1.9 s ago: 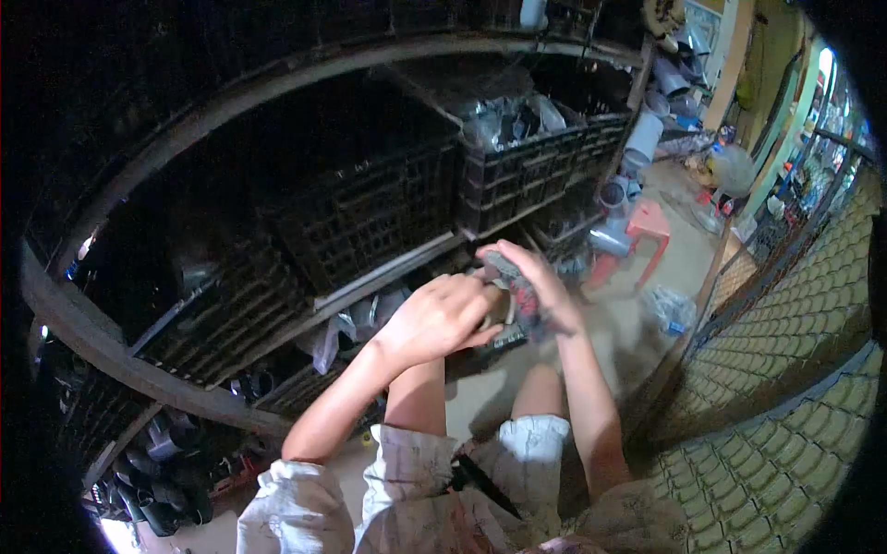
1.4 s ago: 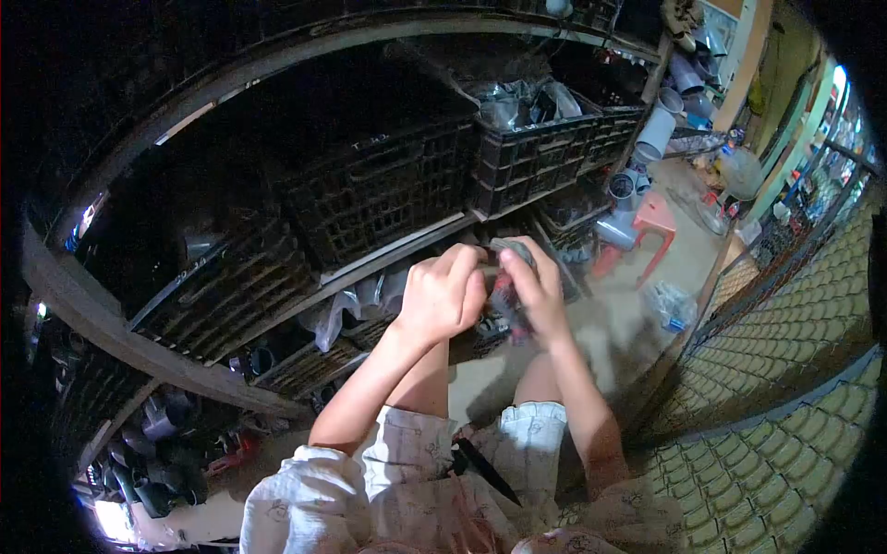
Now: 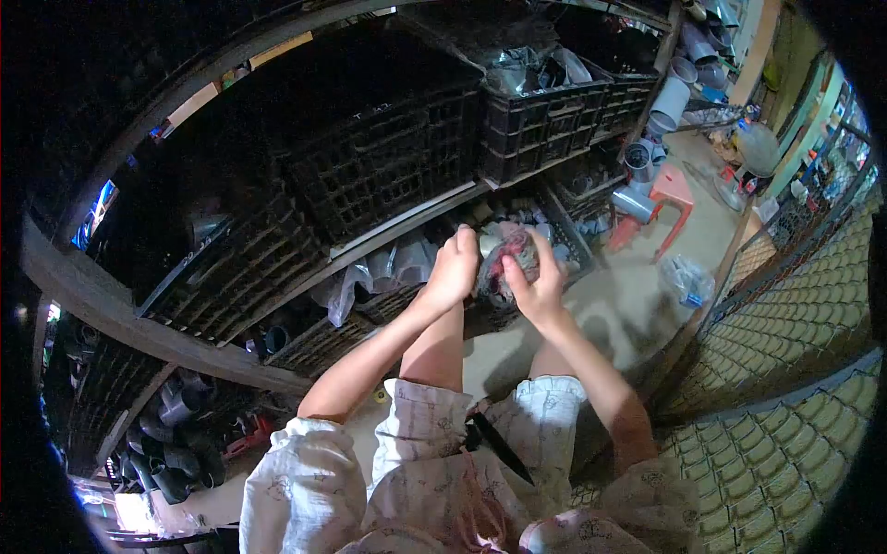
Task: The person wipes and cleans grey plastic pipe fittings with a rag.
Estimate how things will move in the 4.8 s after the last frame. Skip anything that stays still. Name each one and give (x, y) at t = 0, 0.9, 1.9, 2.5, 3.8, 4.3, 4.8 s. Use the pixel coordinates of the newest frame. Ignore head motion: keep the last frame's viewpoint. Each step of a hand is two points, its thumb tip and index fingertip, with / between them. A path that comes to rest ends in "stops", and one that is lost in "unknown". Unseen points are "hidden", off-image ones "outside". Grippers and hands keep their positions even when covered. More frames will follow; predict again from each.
grey and red patterned rag: (509, 260) (505, 233) (533, 242) (581, 213) (595, 258) (542, 233) (561, 249)
grey threaded pipe adapter: (481, 249) hidden (493, 206) (484, 207) (523, 256) (489, 258) (487, 238)
left hand: (469, 229)/(473, 244) (488, 187)/(478, 201) (475, 195)/(468, 173) (496, 247)/(486, 202) (514, 291)/(498, 223) (479, 275)/(499, 240) (472, 244)/(466, 213)
right hand: (504, 257)/(519, 229) (503, 220)/(486, 203) (526, 223)/(515, 216) (563, 205)/(562, 180) (603, 264)/(583, 201) (526, 224)/(514, 226) (556, 239)/(549, 238)

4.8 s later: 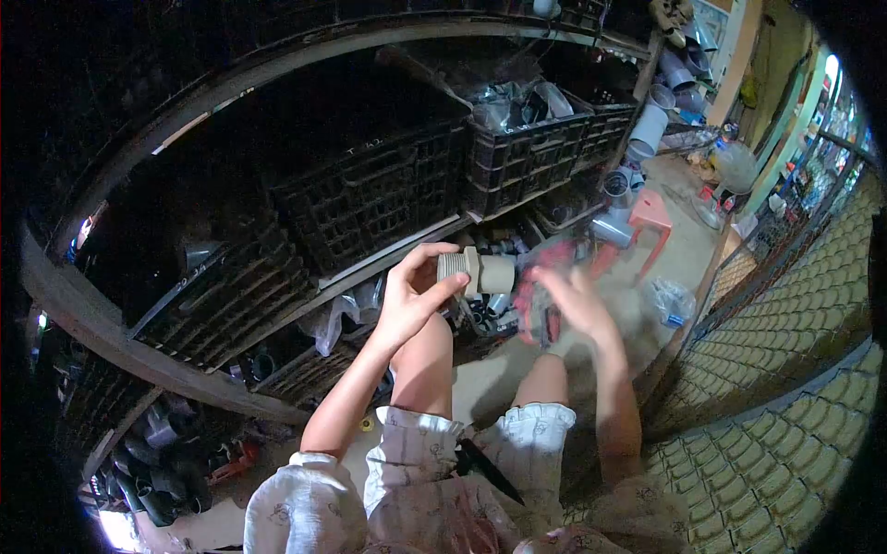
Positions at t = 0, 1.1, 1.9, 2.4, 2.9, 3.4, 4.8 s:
grey and red patterned rag: (545, 281) (478, 324) (488, 312) (509, 264) (539, 241) (563, 250) (524, 272)
grey threaded pipe adapter: (475, 273) (457, 279) (453, 302) (485, 309) (513, 275) (516, 275) (519, 328)
left hand: (462, 279)/(455, 250) (454, 271)/(462, 258) (431, 271)/(448, 261) (469, 262)/(478, 262) (480, 290)/(472, 284) (523, 306)/(490, 265) (504, 351)/(508, 304)
right hand: (540, 272)/(533, 271) (471, 343)/(467, 301) (484, 333)/(476, 296) (524, 267)/(502, 248) (580, 261)/(539, 239) (568, 268)/(542, 260) (537, 267)/(517, 272)

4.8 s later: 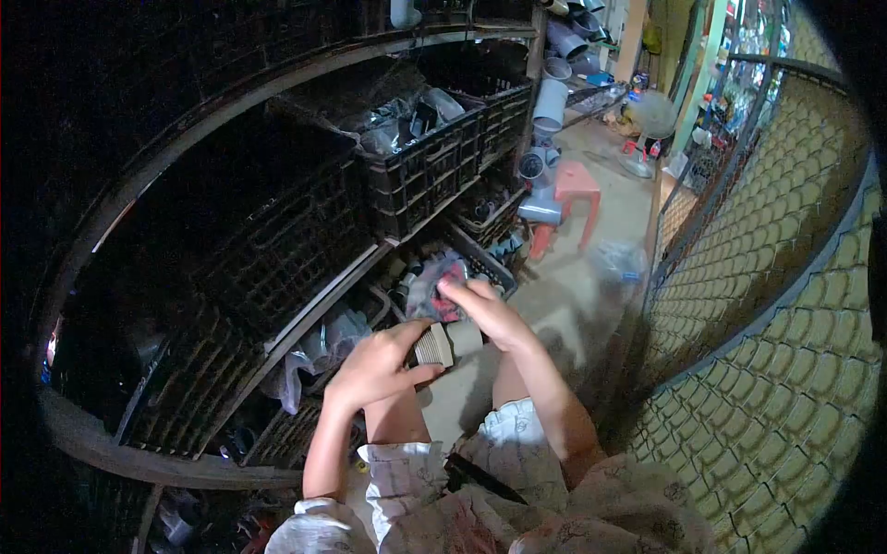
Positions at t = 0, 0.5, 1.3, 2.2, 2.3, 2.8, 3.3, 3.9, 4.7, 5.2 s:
grey and red patterned rag: (437, 288) (429, 314) (431, 284) (436, 312) (400, 335) (407, 318) (403, 305) (449, 275) (440, 320) (441, 323)
grey threaded pipe adapter: (446, 343) (371, 293) (396, 294) hidden hidden hidden (389, 327) (422, 295) (420, 301) (405, 308)
left hand: (438, 370)/(429, 324) (379, 325)/(347, 281) (414, 316)/(404, 309) (412, 343)/(406, 325) (417, 345)/(409, 324) (407, 353)/(396, 320) (400, 346)/(386, 314) (416, 325)/(405, 304) (398, 319)/(412, 338) (405, 322)/(401, 310)
right hand: (446, 280)/(431, 289) (462, 290)/(433, 282) (436, 286)/(418, 290) (403, 347)/(402, 324) (402, 337)/(400, 319) (407, 307)/(410, 296) (407, 294)/(409, 288) (442, 258)/(402, 263) (443, 315)/(439, 295) (442, 323)/(438, 315)

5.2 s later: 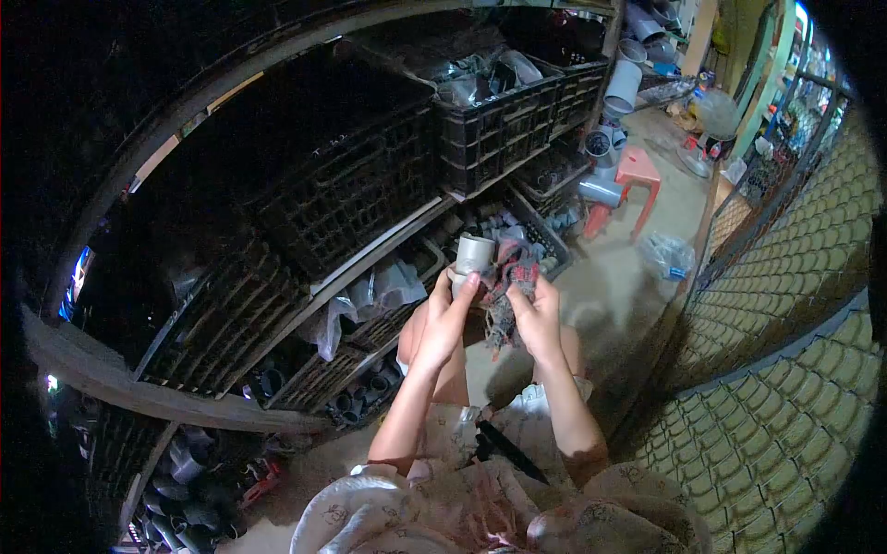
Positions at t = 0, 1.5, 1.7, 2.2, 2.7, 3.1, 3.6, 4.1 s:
grey and red patterned rag: (507, 284) (540, 279) (536, 273) (549, 285) (549, 291) (530, 326) (541, 279) (508, 342)
grey threaded pipe adapter: (473, 263) (496, 248) (503, 260) (521, 273) (516, 271) (505, 272) (483, 276) (477, 286)
left hand: (472, 278)/(466, 265) (512, 261)/(477, 248) (516, 269)/(482, 259) (535, 287)/(500, 261) (531, 285)/(494, 260) (520, 283)/(486, 261) (492, 292)/(461, 268) (493, 291)/(474, 262)
right hand: (509, 284)/(505, 275) (555, 259)/(519, 236) (539, 249)/(503, 241) (543, 253)/(512, 238) (558, 262)/(521, 243) (559, 273)/(528, 261) (578, 244)/(546, 222) (496, 263)/(481, 274)

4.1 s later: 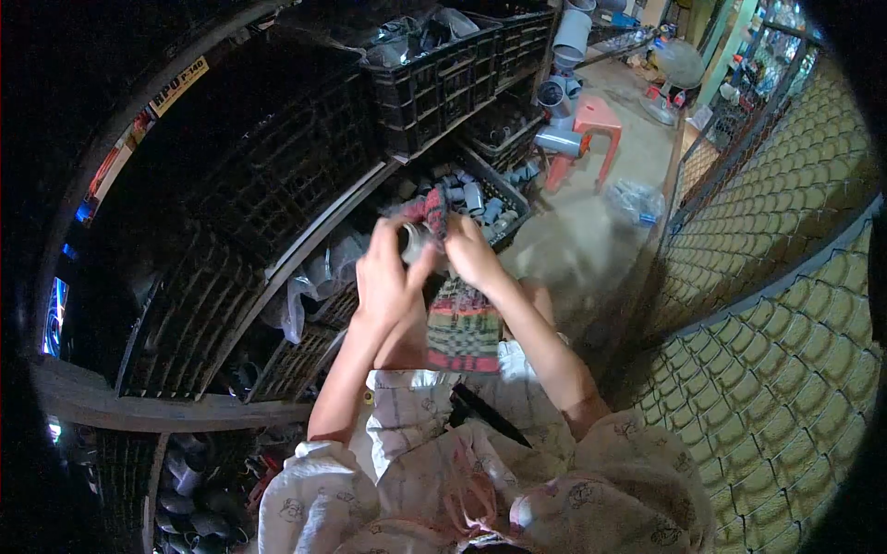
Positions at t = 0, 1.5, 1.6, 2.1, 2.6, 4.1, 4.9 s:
grey and red patterned rag: (457, 298) (464, 303) (473, 308) (458, 310) (433, 263) (438, 154) (436, 204)
grey threaded pipe adapter: (412, 242) (422, 255) (416, 259) (406, 243) (412, 219) (413, 107) (404, 116)
left hand: (430, 246)/(407, 217) (419, 248)/(412, 236) (405, 244)/(405, 241) (386, 227)/(392, 229) (394, 206)/(397, 210) (418, 108)/(400, 98) (421, 114)/(395, 104)
right hand: (433, 217)/(422, 230) (462, 219)/(452, 231) (470, 212)/(474, 204) (430, 237)/(436, 232) (442, 211)/(447, 213) (436, 90)/(409, 106) (426, 97)/(404, 114)

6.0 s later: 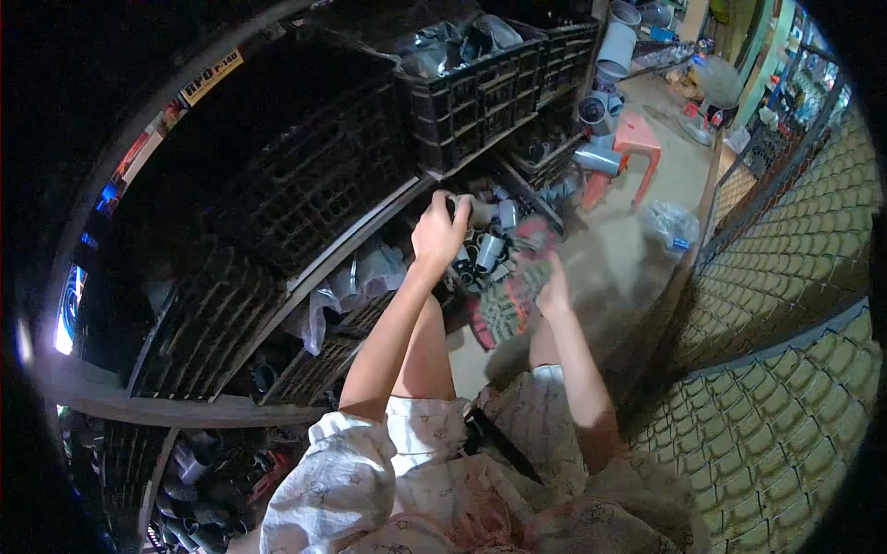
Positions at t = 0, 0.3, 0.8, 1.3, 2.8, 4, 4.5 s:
grey and red patterned rag: (513, 288) (540, 303) (541, 279) (540, 267) (346, 100) (335, 62) (356, 73)
grey threaded pipe adapter: (468, 209) (464, 240) hidden hidden hidden hidden hidden
grey plastic pipe fitting: hidden hidden hidden hidden (320, 116) (359, 124) (368, 117)
left hand: (468, 200)/(447, 200) (458, 235)/(449, 235) (513, 259)/(510, 245) (540, 250)/(522, 249) (299, 123)/(316, 112) (314, 114)/(359, 115) (389, 125)/(344, 114)
right hand: (547, 250)/(528, 242) (569, 288)/(543, 279) (551, 275)/(543, 276) (565, 261)/(545, 259) (345, 126)/(349, 118) (357, 61)/(366, 44) (378, 60)/(370, 62)

